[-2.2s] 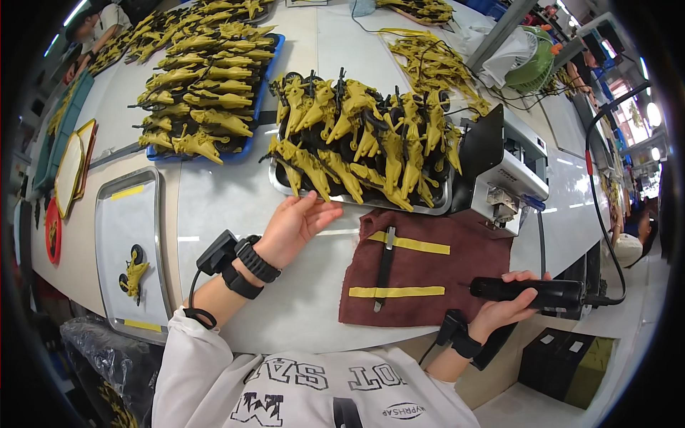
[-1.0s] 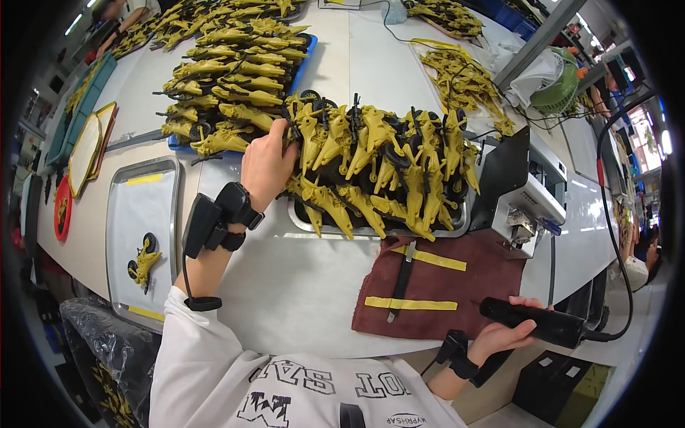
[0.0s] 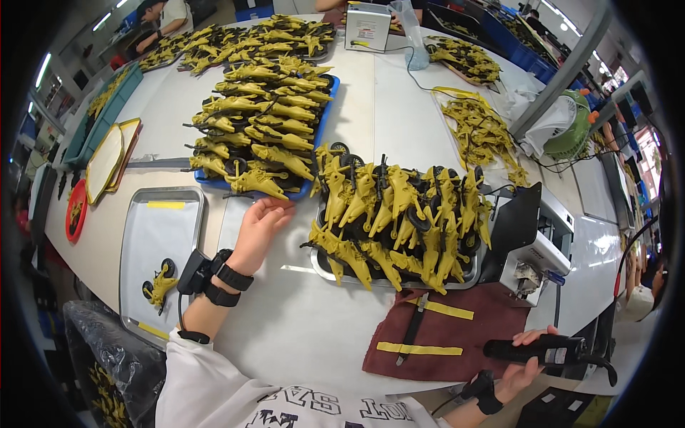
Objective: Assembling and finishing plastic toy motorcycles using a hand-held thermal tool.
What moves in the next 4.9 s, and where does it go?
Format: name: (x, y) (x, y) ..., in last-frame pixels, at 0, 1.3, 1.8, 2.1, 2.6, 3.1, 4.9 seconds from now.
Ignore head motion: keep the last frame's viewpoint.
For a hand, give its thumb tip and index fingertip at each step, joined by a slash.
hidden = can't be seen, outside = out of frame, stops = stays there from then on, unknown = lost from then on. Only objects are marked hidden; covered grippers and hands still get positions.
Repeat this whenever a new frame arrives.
yellow toy motorcycle: (333, 178) (329, 174) (285, 184) (311, 268) (407, 344) (397, 343) (438, 318)
left hand: (281, 209)/(283, 200) (319, 184)/(306, 164) (269, 190)/(268, 177) (274, 278)/(277, 259) (405, 372)/(434, 336) (383, 371)/(411, 336) (410, 321)/(437, 299)

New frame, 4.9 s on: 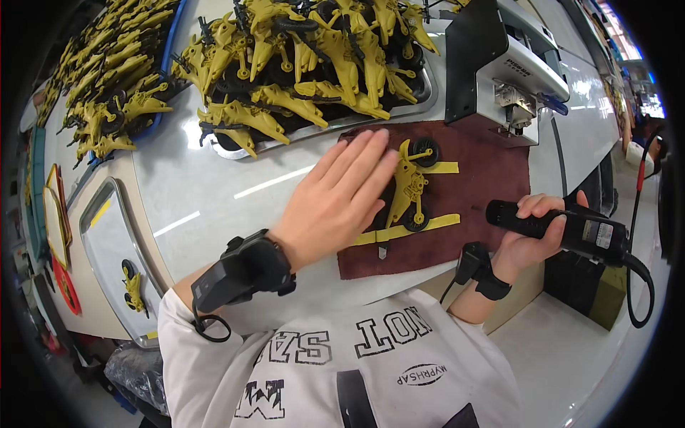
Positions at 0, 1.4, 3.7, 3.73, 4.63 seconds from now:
black electric screwdriver: (559, 229) (610, 116) (528, 131) (528, 136) (555, 223)
left hand: (371, 200)/(394, 158) (400, 232)/(411, 167) (397, 242)/(423, 194) stops
right hand: (567, 219)/(581, 189) (627, 93)/(611, 70) (552, 136)/(512, 83) (552, 145)/(512, 88) (591, 295)/(592, 150)

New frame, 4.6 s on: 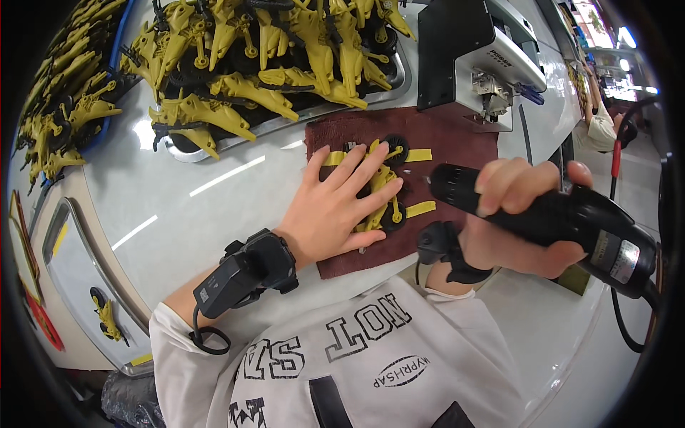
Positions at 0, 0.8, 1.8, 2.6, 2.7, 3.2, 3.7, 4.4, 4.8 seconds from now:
black electric screwdriver: (546, 217) (580, 190) (523, 201) (581, 147) (562, 221) (517, 272) (503, 276) (585, 144) (534, 274)
right hand: (581, 281)/(582, 151) (628, 226)/(613, 141) (534, 233)/(514, 151) (607, 140)/(586, 96) (590, 259)/(589, 156) (514, 323)/(539, 219) (487, 330)/(528, 243) (633, 159)/(617, 114) (553, 329)/(583, 224)

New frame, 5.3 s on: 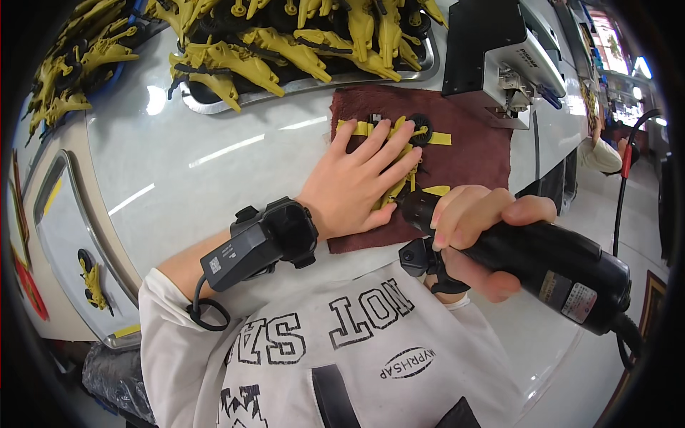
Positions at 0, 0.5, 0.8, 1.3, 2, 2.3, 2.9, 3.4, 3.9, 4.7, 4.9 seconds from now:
black electric screwdriver: (519, 251) (565, 222) (535, 174) (546, 177) (552, 177) (551, 175) (591, 214) (591, 154) (560, 173) (552, 156) (601, 162)
yellow toy motorcycle: (404, 165) (400, 160) (414, 184) (78, 274) stops
yellow toy motorcycle: outside outside outside outside outside (403, 151) (399, 174) stops
left hand: (386, 206)/(419, 151) (389, 200)/(419, 149) (382, 226)/(410, 173) (78, 221)/(30, 210) outside (381, 209)/(426, 182) (393, 212)/(410, 142) (398, 208)/(407, 138) (401, 208)/(413, 140) (397, 202)/(410, 148) (397, 206)/(412, 151)
right hand: (506, 310)/(522, 205) (595, 271)/(596, 187) (570, 172)/(560, 144) (564, 175)/(557, 141) (553, 173)/(554, 134) (562, 173)/(556, 134) (617, 252)/(623, 181) (627, 175)/(610, 120) (593, 212)/(577, 115) (593, 205)/(577, 117) (646, 207)/(641, 150)

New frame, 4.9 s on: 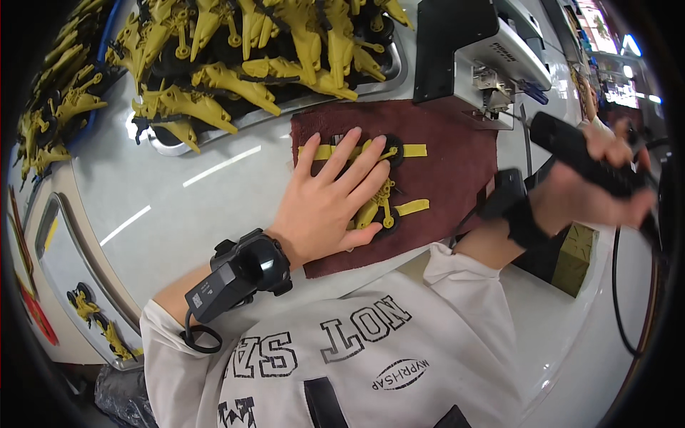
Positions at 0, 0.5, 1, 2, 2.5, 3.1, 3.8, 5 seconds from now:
black electric screwdriver: (594, 163) (541, 239) (503, 217) (533, 254) (519, 224) (592, 126) (568, 200) (530, 235)
left hand: (373, 224)/(384, 167) (375, 225)/(385, 166) (372, 226)/(368, 194) (373, 223)/(378, 162) (377, 224)/(386, 165) (378, 236)/(391, 162) (376, 235)/(391, 162) (368, 209)/(364, 210)
right hand: (647, 212)/(639, 145) (576, 313)/(595, 175) (481, 276)/(496, 139) (553, 315)/(574, 187) (504, 263)/(514, 167) (615, 99)/(607, 85) (606, 214)/(596, 153) (592, 275)/(595, 187)

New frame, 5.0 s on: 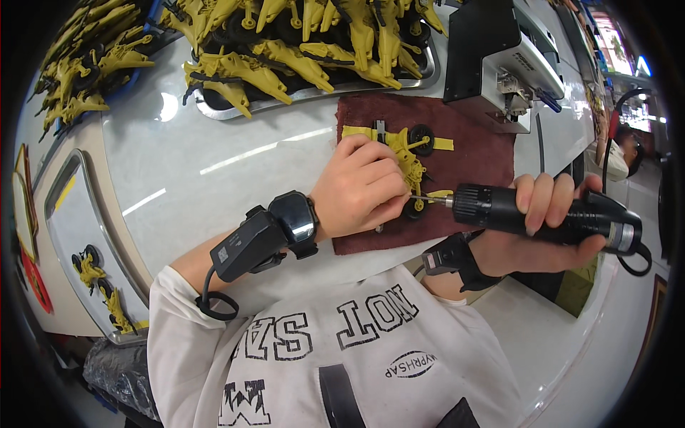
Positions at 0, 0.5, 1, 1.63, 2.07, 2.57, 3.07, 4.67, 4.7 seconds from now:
black electric screwdriver: (546, 216) (538, 236) (546, 243) (546, 241) (544, 240) (530, 253) (526, 254) (592, 148) (592, 166)
left hand: (399, 192)/(398, 190) (396, 197)/(388, 193) (399, 202)/(405, 194) (401, 204)/(406, 196) (401, 208)/(410, 197) (397, 214)/(422, 169) (391, 215)/(419, 169) (391, 212)/(417, 159) (393, 213)/(420, 159)
right hand: (601, 253)/(600, 173) (576, 306)/(594, 184) (583, 301)/(599, 199) (581, 302)/(597, 193) (585, 292)/(595, 193) (542, 319)/(569, 203) (535, 316)/(563, 196) (622, 144)/(601, 109) (625, 175)/(605, 125)

